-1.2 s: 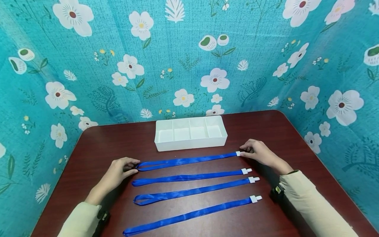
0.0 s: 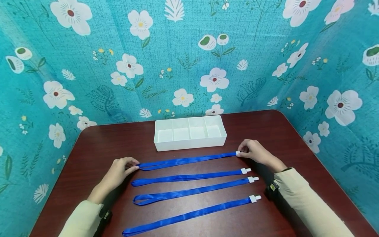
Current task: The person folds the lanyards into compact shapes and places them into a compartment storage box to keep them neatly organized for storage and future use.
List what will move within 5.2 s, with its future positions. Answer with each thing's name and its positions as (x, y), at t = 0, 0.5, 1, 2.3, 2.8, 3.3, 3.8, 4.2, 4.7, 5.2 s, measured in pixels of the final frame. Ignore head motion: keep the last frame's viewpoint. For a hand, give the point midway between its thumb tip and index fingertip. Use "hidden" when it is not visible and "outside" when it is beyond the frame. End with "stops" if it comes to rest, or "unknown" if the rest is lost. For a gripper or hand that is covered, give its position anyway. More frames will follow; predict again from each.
blue lanyard with white clip: (188, 160) (188, 160) (188, 160) (189, 161) (189, 161) (189, 163) (189, 164) (189, 166) (187, 169) (187, 170)
left hand: (141, 166) (140, 165) (139, 165) (139, 161) (141, 160) (144, 157) (147, 155) (152, 154) (159, 153) (170, 152)
right hand: (242, 154) (240, 154) (241, 154) (243, 150) (244, 149) (240, 148) (236, 149) (232, 150) (222, 151) (211, 149)

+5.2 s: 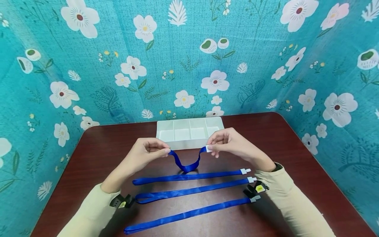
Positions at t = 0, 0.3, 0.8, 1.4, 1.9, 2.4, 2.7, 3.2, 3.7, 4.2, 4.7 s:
blue lanyard with white clip: (188, 168) (187, 167) (188, 165) (187, 161) (183, 158) (188, 156) stops
left hand: (172, 150) (178, 149) (184, 149) (185, 149) (187, 147) (186, 145) (187, 144) (189, 145) (189, 145) (191, 153) (189, 161)
right hand: (211, 147) (207, 147) (200, 148) (194, 148) (190, 147) (189, 143) (189, 142) (188, 142) (193, 141) (193, 141) (196, 138)

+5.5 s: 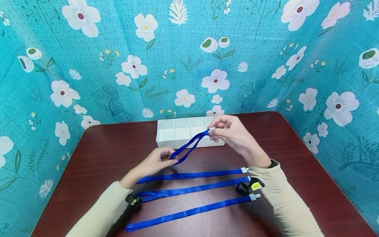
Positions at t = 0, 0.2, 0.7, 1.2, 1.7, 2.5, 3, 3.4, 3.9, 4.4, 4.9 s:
left hand: (180, 161) (178, 161) (172, 157) (170, 154) (167, 153) (166, 143) (166, 143) (167, 143) (170, 142) (176, 142) (181, 142)
right hand: (213, 130) (216, 130) (223, 132) (227, 135) (226, 139) (223, 141) (221, 141) (219, 140) (214, 141) (206, 143) (198, 143)

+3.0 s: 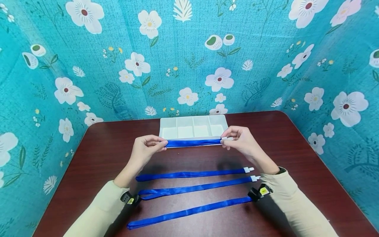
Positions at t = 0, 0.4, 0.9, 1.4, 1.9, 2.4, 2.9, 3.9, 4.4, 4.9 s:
blue lanyard with white clip: (194, 143) (195, 144) (194, 145) (193, 146) (192, 147) (190, 146) (191, 143) (190, 139) (192, 134) (191, 133)
left hand: (168, 142) (170, 142) (173, 141) (179, 141) (184, 141) (188, 140) (190, 139) (191, 136) stops
right hand: (225, 140) (223, 140) (218, 141) (210, 143) (201, 143) (195, 142) (193, 140) (192, 137) stops

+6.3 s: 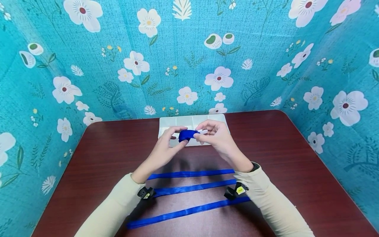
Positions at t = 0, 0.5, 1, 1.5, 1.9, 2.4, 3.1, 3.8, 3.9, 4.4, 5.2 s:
left hand: (191, 135) (188, 138) (184, 140) (184, 139) (185, 139) (185, 137) (186, 137) (187, 137) (187, 137) (192, 137) (192, 133)
right hand: (198, 133) (205, 132) (207, 134) (209, 137) (210, 138) (209, 138) (204, 139) (199, 141) (198, 141) (196, 138) (194, 133)

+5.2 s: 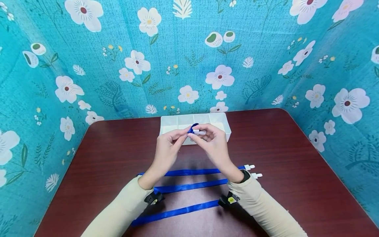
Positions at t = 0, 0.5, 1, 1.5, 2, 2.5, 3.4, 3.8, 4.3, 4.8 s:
blue lanyard with white clip: (194, 129) (194, 129) (192, 130) (193, 134) (193, 140) (194, 140) (197, 131) (195, 130) (195, 132) (198, 134)
right hand: (194, 132) (195, 131) (196, 134) (198, 137) (199, 143) (202, 141) (203, 131) (202, 127) (203, 127) (206, 128)

